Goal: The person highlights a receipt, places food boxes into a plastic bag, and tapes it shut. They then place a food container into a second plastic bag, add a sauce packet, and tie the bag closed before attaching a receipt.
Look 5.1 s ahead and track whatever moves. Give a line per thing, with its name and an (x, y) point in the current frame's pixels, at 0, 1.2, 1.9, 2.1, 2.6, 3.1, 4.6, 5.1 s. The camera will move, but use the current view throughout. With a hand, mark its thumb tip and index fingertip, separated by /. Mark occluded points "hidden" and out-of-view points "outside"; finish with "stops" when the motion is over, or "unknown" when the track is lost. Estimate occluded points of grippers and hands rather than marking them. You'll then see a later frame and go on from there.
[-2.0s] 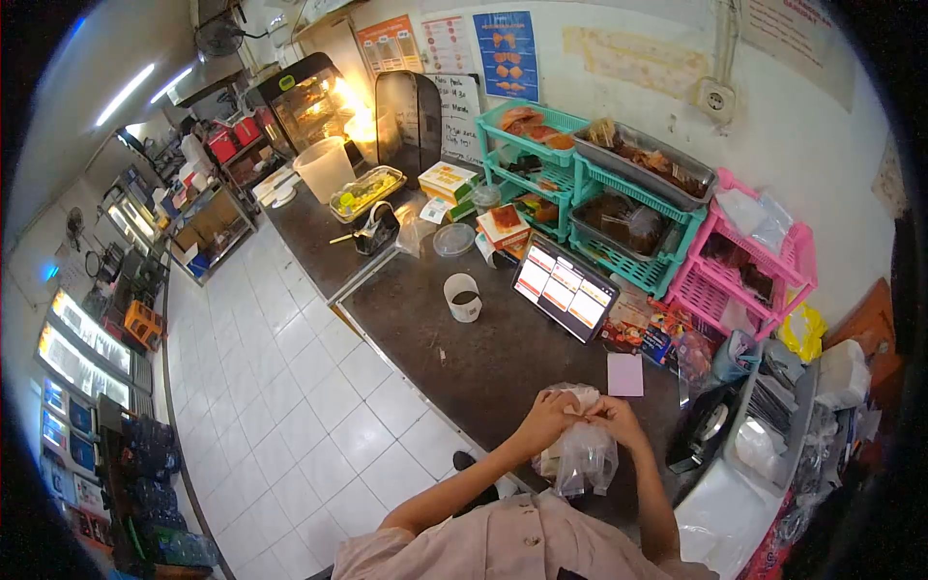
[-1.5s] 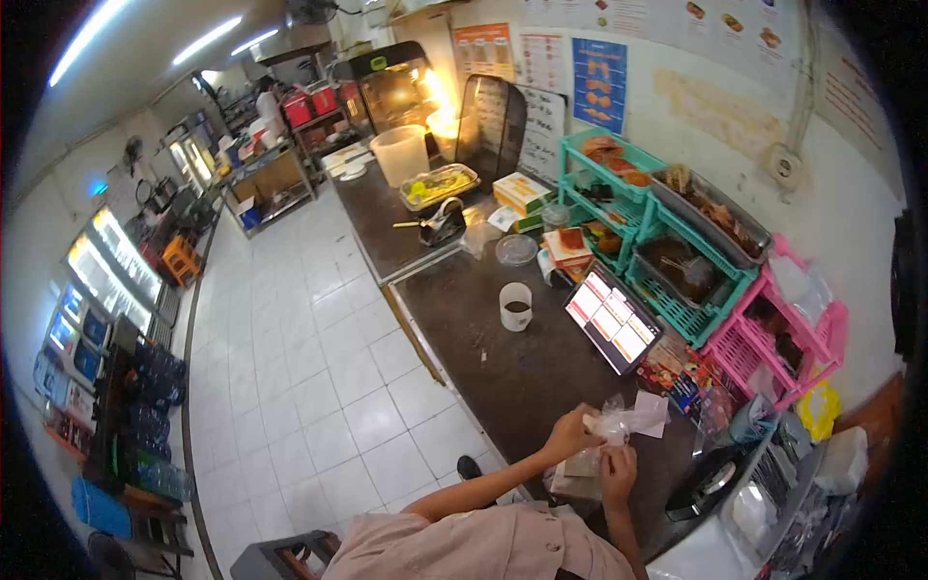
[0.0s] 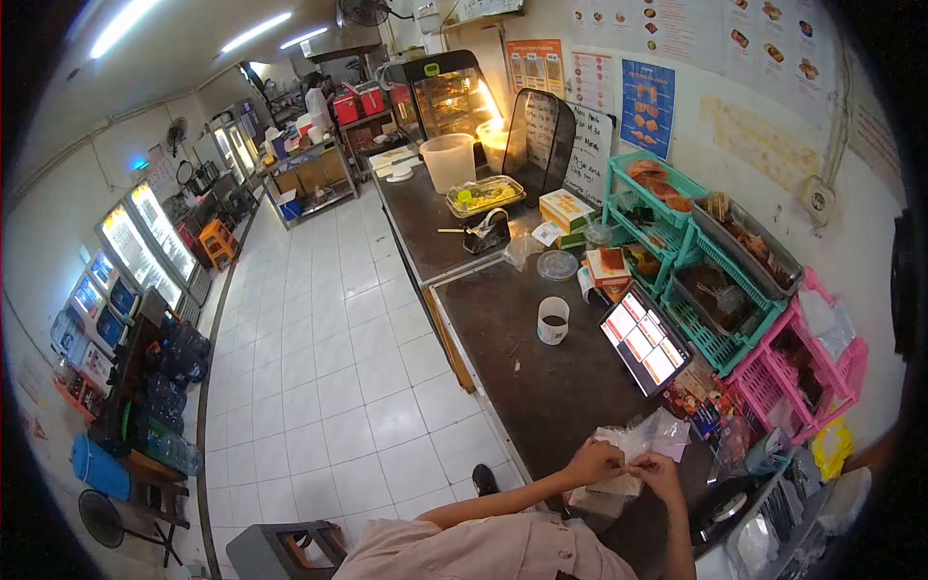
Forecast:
long highlighted receipt: (552, 320) (552, 320) (552, 320) (552, 320) (552, 320) (552, 320) (525, 305) (362, 277)
left hand: (623, 472)/(617, 469) (626, 472)/(619, 469) (627, 473)/(621, 469) (629, 474)/(623, 468) (629, 474)/(628, 467) (620, 477)/(620, 468) (489, 292)/(488, 284) (348, 299)/(348, 297)
right hand: (631, 472)/(633, 467) (637, 468)/(634, 465) (634, 471)/(633, 467) (632, 469)/(633, 467) (632, 470)/(636, 475) (627, 481)/(632, 483) (523, 379)/(516, 383) (456, 358)/(448, 363)

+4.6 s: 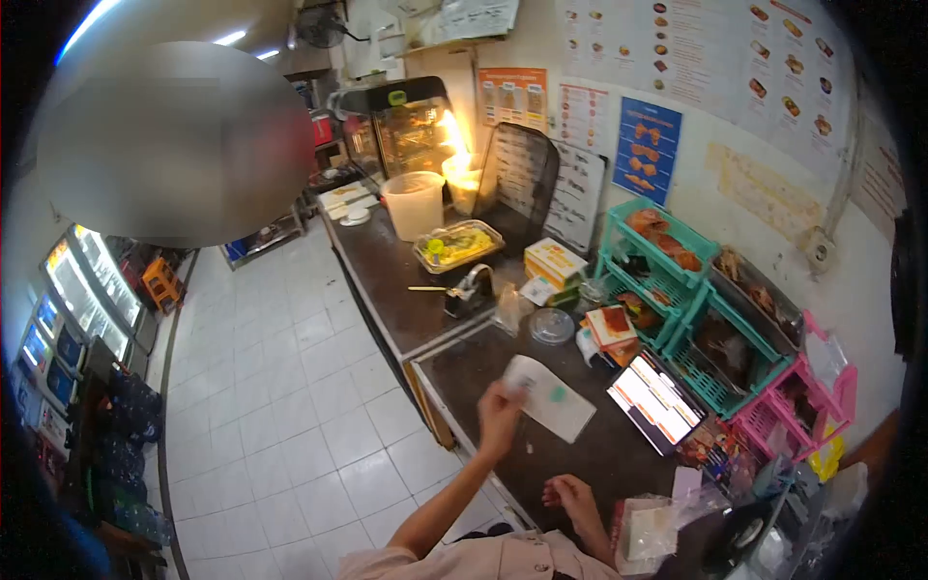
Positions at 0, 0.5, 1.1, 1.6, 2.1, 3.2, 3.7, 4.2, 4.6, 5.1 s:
long highlighted receipt: (550, 397) (342, 381) (592, 485) (652, 505) (633, 493) (577, 453) stops
left hand: (514, 393)/(510, 382) (340, 419)/(336, 411) (568, 481)/(563, 464) (602, 501)/(615, 493) (633, 473)/(647, 464) (580, 444)/(590, 438) stops
right hand: (562, 482)/(553, 485) (480, 468)/(469, 471) (585, 509)/(619, 467) (662, 510)/(679, 496) (629, 506)/(652, 486) (639, 446)/(663, 434) (637, 449)/(659, 438) (643, 444)/(664, 433) (646, 434)/(669, 420) (636, 433)/(659, 416)

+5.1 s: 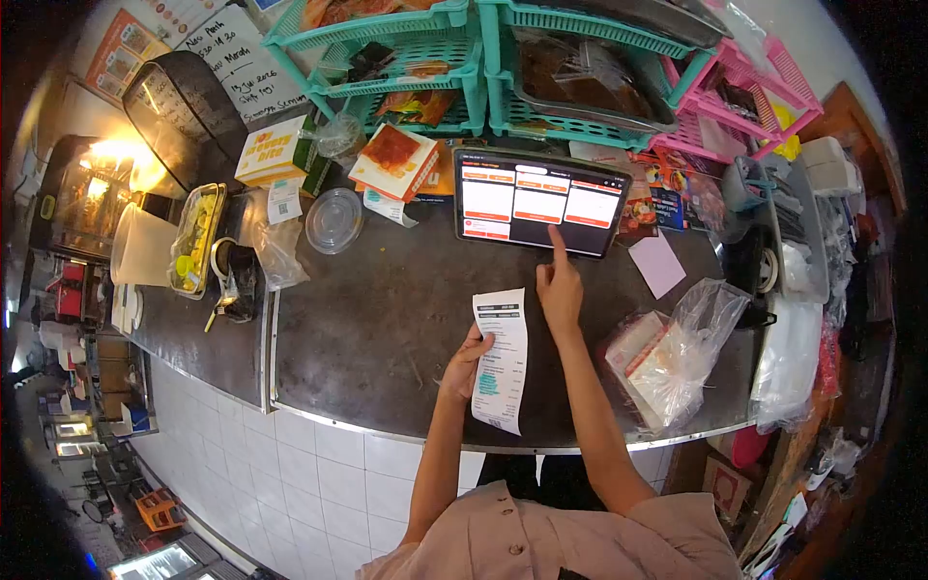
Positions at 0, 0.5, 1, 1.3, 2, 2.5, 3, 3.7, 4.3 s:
long highlighted receipt: (500, 360) (501, 361) (502, 359) (503, 359) (492, 375) (755, 404) (745, 391) (733, 388) (669, 425)
left hand: (492, 337)/(498, 317) (492, 338)/(497, 316) (491, 337)/(497, 318) (491, 338)/(498, 318) (490, 380)/(489, 349) (779, 394)/(780, 367) (760, 388)/(758, 372) (749, 390)/(743, 392) (645, 462)/(630, 467)
right hand: (547, 264)/(560, 226) (539, 269)/(543, 236) (540, 268)/(547, 231) (544, 253)/(568, 215) (730, 347)/(732, 323) (788, 299)/(764, 309) (764, 412)/(752, 426) (769, 331)/(756, 334) (743, 358)/(736, 352)

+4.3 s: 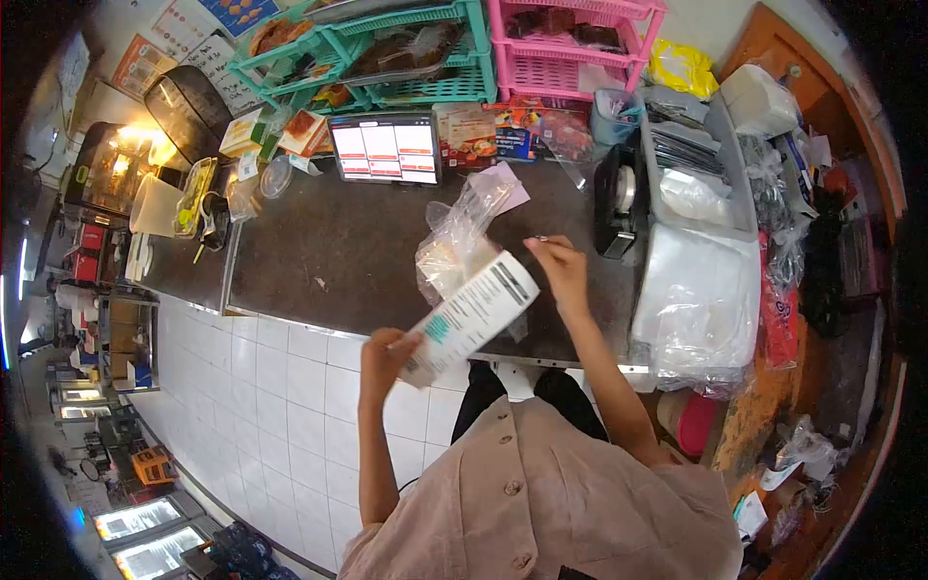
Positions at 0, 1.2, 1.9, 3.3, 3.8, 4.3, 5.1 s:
left hand: (423, 338)/(417, 346) (612, 258)/(605, 263) (420, 273)/(396, 259) (346, 168)/(330, 157) (378, 166)/(381, 151) (398, 177)/(401, 159) (415, 247)/(435, 240)
right hand: (534, 249)/(534, 248) (605, 330)/(602, 350) (500, 330)/(519, 347) (548, 337)/(564, 339) (547, 337)/(553, 346) (533, 324)/(539, 343) (527, 316)/(530, 333)

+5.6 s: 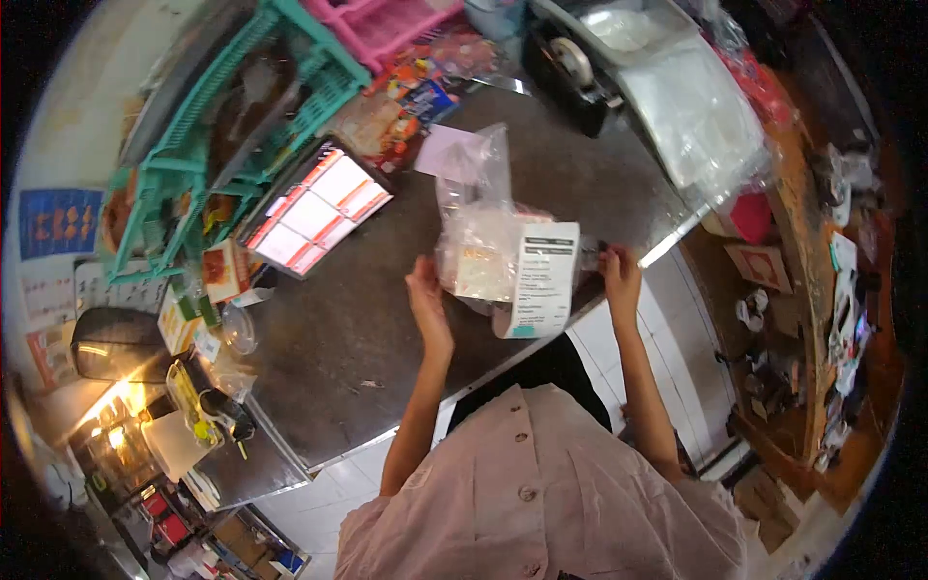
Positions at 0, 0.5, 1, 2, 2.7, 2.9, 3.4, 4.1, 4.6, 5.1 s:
clear plastic bag with food boxes: (490, 254) (477, 270) (497, 257) (828, 185) (816, 171) (809, 170) (816, 178) (816, 178) (816, 178) hidden
long highlighted receipt: (544, 280) (526, 281) (572, 282) (822, 205) (805, 185) (797, 185) (814, 184) (814, 184) (814, 184) hidden
clear plastic carrier bag: hidden hidden hidden (764, 117) (757, 118) (787, 119) (827, 113) (495, 445) (452, 566) (313, 538)
left hand: (410, 278)/(424, 256) (423, 280)/(437, 268) (398, 309)/(430, 268) (756, 159)/(756, 154) (731, 128)/(731, 131) (758, 65)/(754, 72) (798, 29)/(765, 4) (406, 499)/(410, 487) (442, 552)/(443, 549) (362, 562)/(359, 571)
right hand: (610, 250)/(606, 248) (574, 242)/(558, 239) (606, 243)/(572, 231) (835, 229)/(825, 209) (821, 205)/(801, 204) (809, 204)/(795, 209) (822, 199)/(781, 146) (573, 357)/(578, 354) (445, 540)/(455, 536) (297, 450)/(312, 453)

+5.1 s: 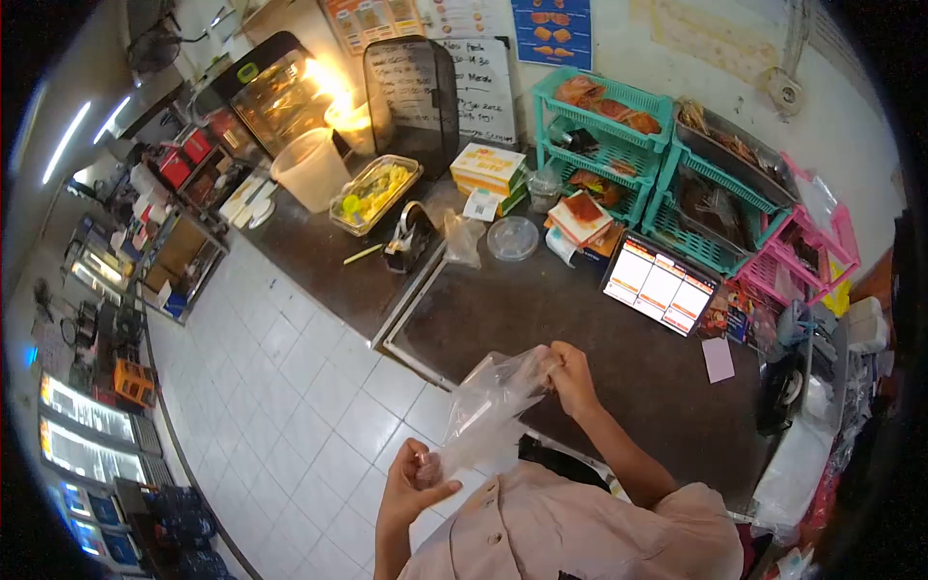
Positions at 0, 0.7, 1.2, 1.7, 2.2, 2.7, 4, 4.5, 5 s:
clear plastic carrier bag: (487, 406) (506, 296) (461, 297) (458, 279) (460, 278) (449, 265) (409, 267) (391, 254) (406, 261)
white food box with sauce packet: (580, 216) (580, 216) (557, 230) (555, 317) (555, 317) (555, 317) (546, 313) (424, 310) (427, 284)
orange katsu box: (597, 238) (597, 238) (597, 238) (580, 225) (579, 212) (411, 311) (415, 280) stops
left hand: (456, 465)/(428, 466) (461, 326)/(459, 299) (423, 314)/(412, 302) (427, 312)/(419, 304) (424, 286)/(430, 283) (391, 318)/(393, 301) (363, 281)/(380, 263) (352, 287)/(379, 272) (361, 282)/(384, 268)
right hand: (539, 353)/(545, 368) (530, 319)/(523, 321) (552, 252)/(570, 208) (573, 244)/(582, 205) (574, 232)/(567, 178) (436, 341)/(412, 283) (541, 345)/(566, 297) (427, 355)/(431, 300) (558, 270)/(568, 279)

